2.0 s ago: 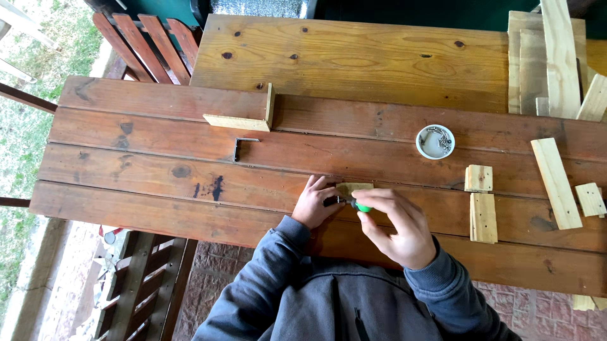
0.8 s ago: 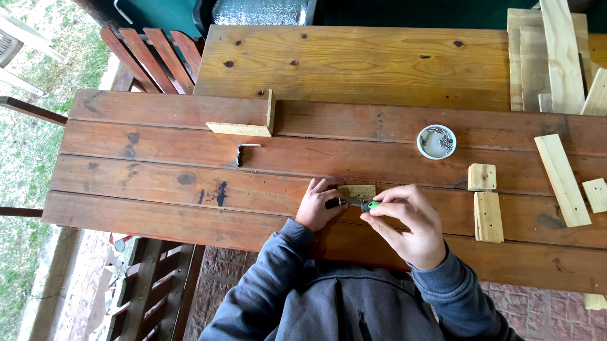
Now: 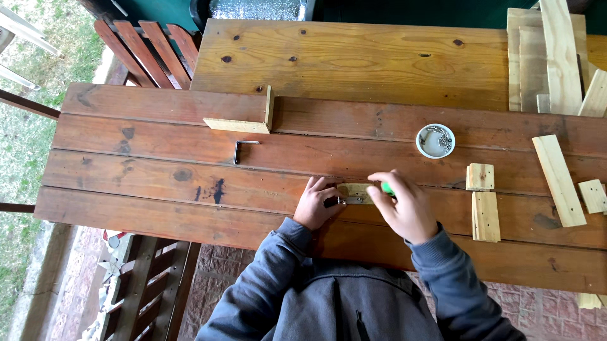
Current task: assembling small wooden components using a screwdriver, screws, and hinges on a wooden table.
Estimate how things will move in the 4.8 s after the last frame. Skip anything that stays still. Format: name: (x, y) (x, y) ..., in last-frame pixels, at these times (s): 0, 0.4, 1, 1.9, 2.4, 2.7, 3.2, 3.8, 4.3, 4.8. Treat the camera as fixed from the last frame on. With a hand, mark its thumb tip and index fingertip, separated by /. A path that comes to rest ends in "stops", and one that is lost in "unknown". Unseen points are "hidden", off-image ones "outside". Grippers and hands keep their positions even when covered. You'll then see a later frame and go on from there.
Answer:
green-handled screwdriver: (385, 189) (387, 202) (450, 161) (394, 194) (422, 177) (389, 198) (399, 210) (519, 232) (517, 231) (425, 223)
short drilled wooden board: (356, 192) (355, 190) (357, 192) (358, 191) (358, 192) (357, 191) (371, 198) (499, 208) (489, 211) (489, 211)
metal corner bracket: (347, 200) (346, 199) (346, 199) (348, 199) (348, 199) (345, 198) (327, 196) (332, 187) (332, 186) (287, 172)
left hand: (345, 205)/(343, 195) (344, 204)/(343, 195) (344, 204)/(343, 195) (344, 203)/(339, 195) (344, 204)/(339, 194) (346, 203)/(337, 193) (335, 187)/(330, 191) (331, 180)/(326, 190) (331, 181)/(326, 181) (289, 174)/(290, 168)
right hand: (369, 188)/(370, 177) (362, 198)/(363, 195) (431, 154)/(435, 145) (373, 189)/(373, 184) (398, 169)/(398, 162) (366, 206)/(364, 184) (374, 215)/(378, 193) (487, 213)/(515, 212) (484, 208)/(513, 203) (396, 210)/(403, 198)

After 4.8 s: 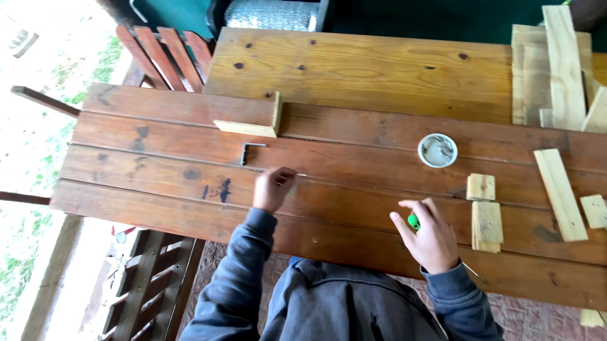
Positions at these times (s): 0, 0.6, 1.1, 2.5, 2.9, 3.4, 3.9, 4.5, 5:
green-handled screwdriver: (422, 230) (400, 230) (387, 232) (436, 252) (405, 234) (389, 222) (379, 222) (379, 192) (369, 195)
metal corner bracket: (290, 176) (251, 147) hidden (244, 144) stops
longer wooden board: (246, 129) (246, 129) (245, 128) (330, 177) (330, 176) (328, 167) (332, 190) stops
short drilled wooden board: (277, 112) (277, 112) (277, 112) (361, 217) (361, 219) (352, 204) stops
metal corner bracket: hidden hidden hidden hidden (344, 212) (338, 194) (341, 197) stops
left hand: (292, 178)/(294, 172) (247, 151)/(246, 148) (251, 139)/(244, 133) (346, 222)/(347, 202) (339, 187)/(327, 194) (337, 194)/(325, 171) (341, 213)/(332, 180) (338, 214)/(335, 183) (338, 213)/(334, 187)
right hand: (394, 216)/(401, 206) (376, 215)/(383, 208) (366, 216)/(373, 210) (411, 238)/(413, 229) (380, 230)/(379, 217) (365, 217)/(371, 208) (356, 218)/(361, 200) (363, 197)/(370, 176) (359, 198)/(363, 184)

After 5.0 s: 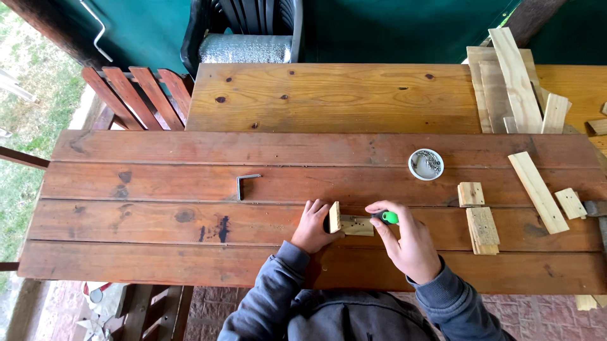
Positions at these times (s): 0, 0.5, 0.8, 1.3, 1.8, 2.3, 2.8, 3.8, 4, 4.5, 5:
green-handled screwdriver: (384, 217) (375, 219) (376, 218) (375, 212) (375, 215) (378, 213) (372, 216) (377, 211) (370, 208) (367, 208) (363, 205)
right hand: (375, 221)/(376, 207) (365, 223)/(376, 203) (374, 222)/(383, 215) (372, 216)/(380, 211) (379, 216)/(377, 207) (383, 212)/(383, 204) (373, 221)/(371, 209) (388, 216)/(380, 200) (378, 212)/(372, 197) (368, 211)/(372, 197) (360, 208)/(367, 195)

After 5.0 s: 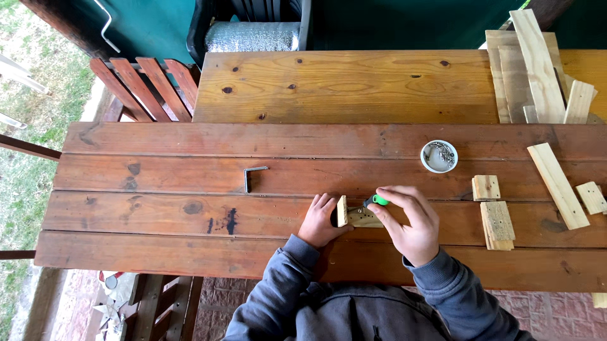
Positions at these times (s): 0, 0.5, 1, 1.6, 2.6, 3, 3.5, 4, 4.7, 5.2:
green-handled screwdriver: (374, 200) (371, 199) (367, 198) (368, 206) (362, 197) (363, 201) (360, 203) (364, 215) (357, 210) (404, 179)
right hand: (371, 203)/(378, 190) (369, 201)/(375, 189) (360, 196)/(365, 188) (363, 207)/(367, 201) (368, 200)/(357, 185) (368, 204)/(358, 192) (362, 208)/(354, 192) (365, 221)/(360, 208) (361, 212)/(358, 201) (397, 182)/(391, 162)

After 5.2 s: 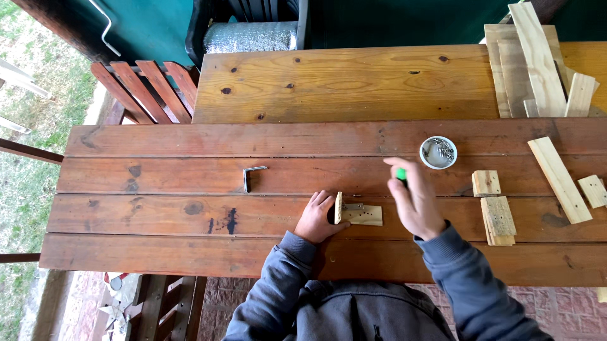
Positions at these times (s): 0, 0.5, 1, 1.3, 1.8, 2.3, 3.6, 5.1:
green-handled screwdriver: (401, 175) (373, 195) (378, 202) (420, 187) (391, 200) (368, 209) (408, 192) (454, 241)
longer wooden board: (339, 207) (339, 208) (339, 207) (340, 208) (340, 206) (340, 205) (342, 207) (313, 191)
short drilled wooden board: (362, 215) (363, 215) (364, 215) (364, 214) (364, 213) (353, 213) (365, 212) (426, 217)
left hand: (348, 227)/(339, 203) (350, 226)/(339, 204) (351, 225)/(339, 203) (350, 225)/(341, 204) (353, 223)/(339, 203) (351, 224)/(341, 202) (351, 224)/(340, 201) (331, 199)/(328, 200)
right hand: (394, 178)/(388, 158) (364, 196)/(361, 194) (369, 205)/(363, 197) (405, 186)/(403, 178) (370, 196)/(367, 193) (349, 211)/(354, 205) (391, 184)/(390, 178) (422, 232)/(444, 225)

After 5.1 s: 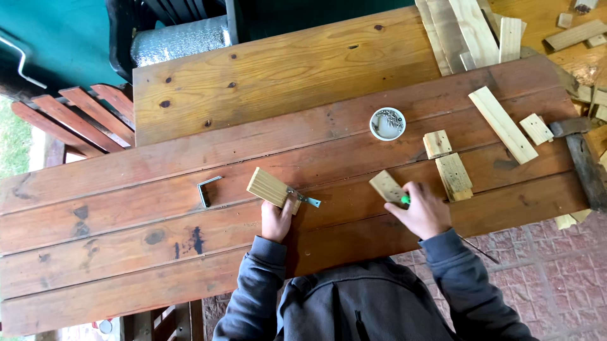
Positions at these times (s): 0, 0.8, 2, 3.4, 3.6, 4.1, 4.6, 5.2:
green-handled screwdriver: (417, 207) (431, 208) (452, 144) (459, 136) (456, 137) (371, 190) (367, 200) (358, 195)
longer wooden board: (273, 190) (273, 186) (274, 186) (274, 187) (270, 187) (311, 196) (335, 203) (336, 200)
short drilled wooden board: (389, 189) (405, 187) (407, 184) (434, 126) (433, 131) stops
metal corner bracket: (303, 197) (303, 195) (304, 195) (305, 196) (300, 196) (317, 225) (323, 211) (321, 208)
small square wooden block: (437, 144) (437, 144) (434, 142) (442, 128) (438, 130) (441, 136) stops
left hand: (293, 194)/(291, 196) (298, 189)/(292, 192) (297, 190)/(293, 193) (295, 193)/(298, 188) (291, 193)/(293, 192) (319, 221)/(318, 214) (295, 204)/(299, 196) (322, 214)/(317, 204)
right hand: (386, 206)/(405, 194) (400, 203)/(422, 194) (422, 147)/(446, 128) (428, 138)/(451, 127) (426, 142)/(452, 125) (351, 187)/(329, 173) (345, 214)/(342, 191) (346, 201)/(332, 169)

